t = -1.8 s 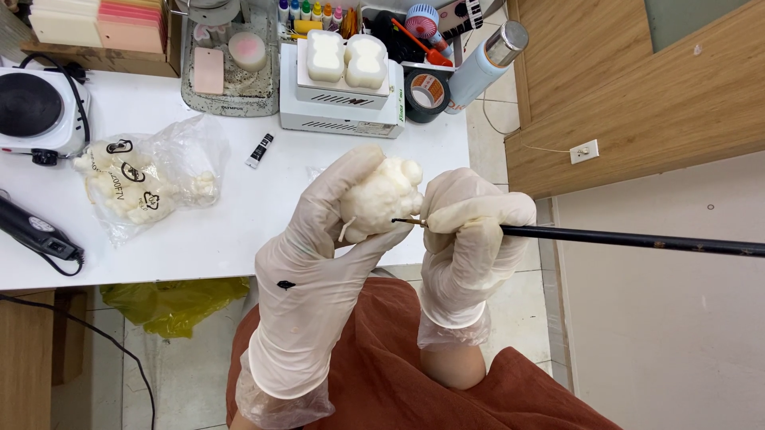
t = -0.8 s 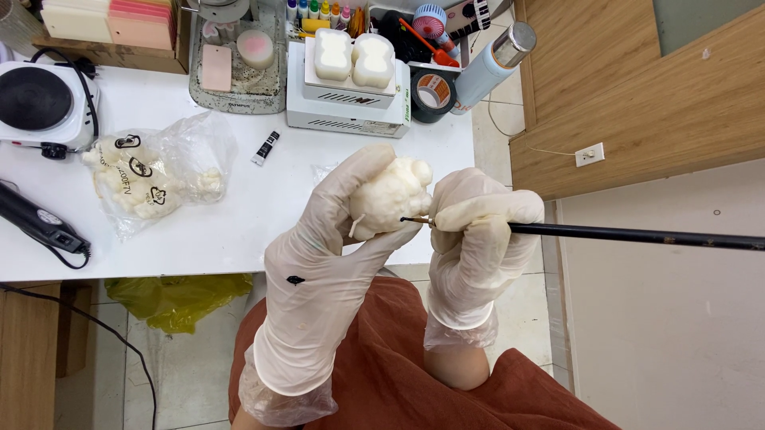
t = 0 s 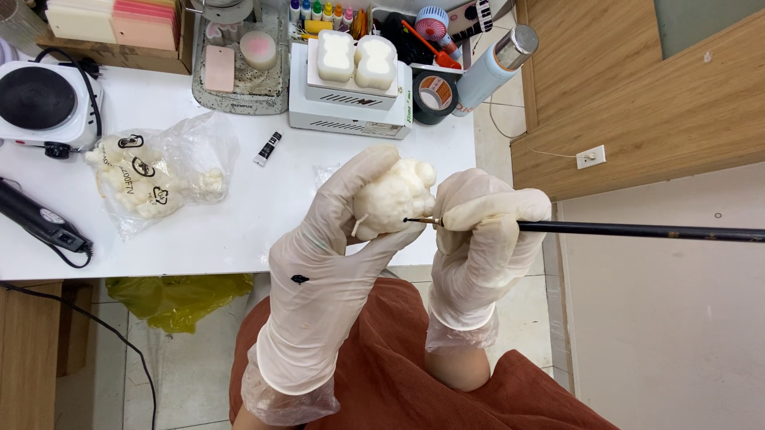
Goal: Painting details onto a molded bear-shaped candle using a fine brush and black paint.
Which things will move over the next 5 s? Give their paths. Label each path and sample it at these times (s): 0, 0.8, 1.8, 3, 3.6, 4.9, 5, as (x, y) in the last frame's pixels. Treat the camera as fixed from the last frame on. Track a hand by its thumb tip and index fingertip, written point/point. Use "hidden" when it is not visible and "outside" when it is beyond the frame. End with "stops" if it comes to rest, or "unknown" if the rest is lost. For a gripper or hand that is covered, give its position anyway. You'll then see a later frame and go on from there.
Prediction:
large white bear-shaped candle: (393, 199) (393, 201) (394, 200) (361, 188) (369, 214) (351, 220) (368, 239)
fine black-handled paintbrush: (588, 228) (589, 225) (595, 229) (477, 166) (475, 156) (541, 158) (566, 160)
left hand: (419, 231)/(377, 153) (420, 231)/(377, 155) (418, 235)/(379, 156) (388, 211)/(314, 129) (404, 250)/(317, 134) (384, 250)/(364, 187) (396, 270)/(384, 203)
right hand: (495, 207)/(468, 224) (493, 204)/(467, 224) (496, 206)/(468, 226) (470, 155)/(448, 164) (460, 144)/(442, 158) (517, 154)/(481, 186) (532, 168)/(491, 206)

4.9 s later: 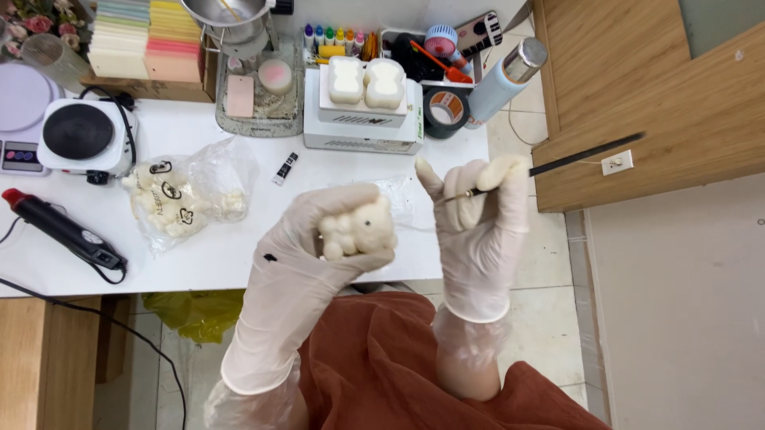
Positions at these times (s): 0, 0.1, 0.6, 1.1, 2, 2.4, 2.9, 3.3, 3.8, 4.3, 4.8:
large white bear-shaped candle: (356, 228) (373, 246) (386, 256) stops
fine black-handled paintbrush: (540, 168) (563, 170) (582, 203) (560, 194) (549, 185) (548, 183) (547, 184) (548, 183) (549, 183) stops
left hand: (388, 257)/(369, 197) (399, 277)/(388, 212) (416, 287)/(408, 227) (410, 278)/(405, 220) (407, 282)/(398, 218) (409, 281)/(400, 218) (411, 283)/(400, 220) (412, 284)/(401, 222) stops
right hand: (517, 165)/(482, 196) (530, 177)/(491, 215) (498, 210)/(465, 253) (481, 208)/(460, 234) (470, 204)/(455, 230) stops

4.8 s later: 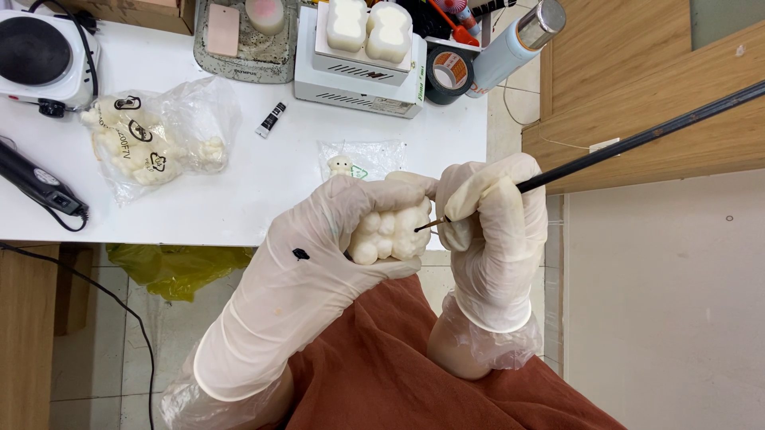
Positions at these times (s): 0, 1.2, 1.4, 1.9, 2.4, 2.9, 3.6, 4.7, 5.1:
large white bear-shaped candle: (388, 232) (388, 231) (388, 231) (409, 223) (419, 226) (418, 200) (437, 181) (423, 191) (427, 190)
fine black-handled paintbrush: (592, 159) (598, 161) (600, 162) (630, 183) (647, 211) (662, 230) (642, 191) (636, 234) (635, 235)
left hand: (419, 261)/(415, 199) (420, 265)/(415, 196) (419, 263)/(415, 192) (443, 261)/(432, 191) (446, 258)/(439, 201) (437, 249)/(427, 154) (457, 235)/(402, 123) (458, 238)/(389, 97) (459, 236)/(394, 90)
right hand: (492, 178)/(471, 209) (495, 177)/(475, 210) (498, 179)/(476, 210) (581, 176)/(521, 204) (592, 191)/(538, 215) (638, 206)/(570, 214) (626, 177)/(568, 171) (576, 200)/(525, 213) (574, 213)/(528, 213)

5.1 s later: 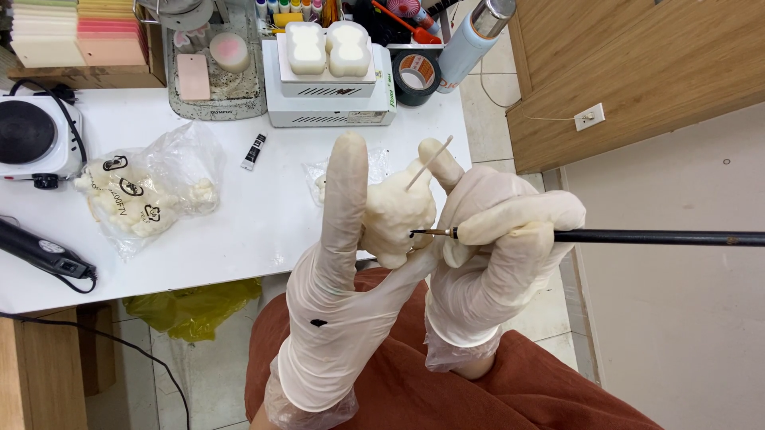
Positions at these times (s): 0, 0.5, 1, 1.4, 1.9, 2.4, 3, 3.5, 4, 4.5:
large white bear-shaped candle: (397, 216) (401, 217) (399, 215) (401, 217) (402, 219) (402, 218) (402, 220) (399, 199) (397, 210) (411, 248)
fine black-handled paintbrush: (591, 235) (595, 233) (597, 235) (602, 234) (599, 237) (597, 237) (596, 238) (619, 223) (620, 215) (609, 231)
left hand: (440, 250)/(343, 137) (444, 252)/(350, 137) (440, 248)/(351, 143) (437, 249)/(352, 149) (441, 249)/(355, 148) (440, 250)/(355, 153) (447, 255)/(349, 151) (451, 249)/(337, 142) (433, 272)/(334, 142) (434, 291)/(398, 195)
right hand: (531, 223)/(493, 225) (537, 218)/(493, 229) (533, 219)/(499, 227) (531, 214)/(498, 224) (526, 215)/(495, 230) (531, 218)/(500, 229) (528, 217)/(498, 231) (558, 214)/(494, 228) (522, 210)/(496, 225) (564, 225)/(529, 234)

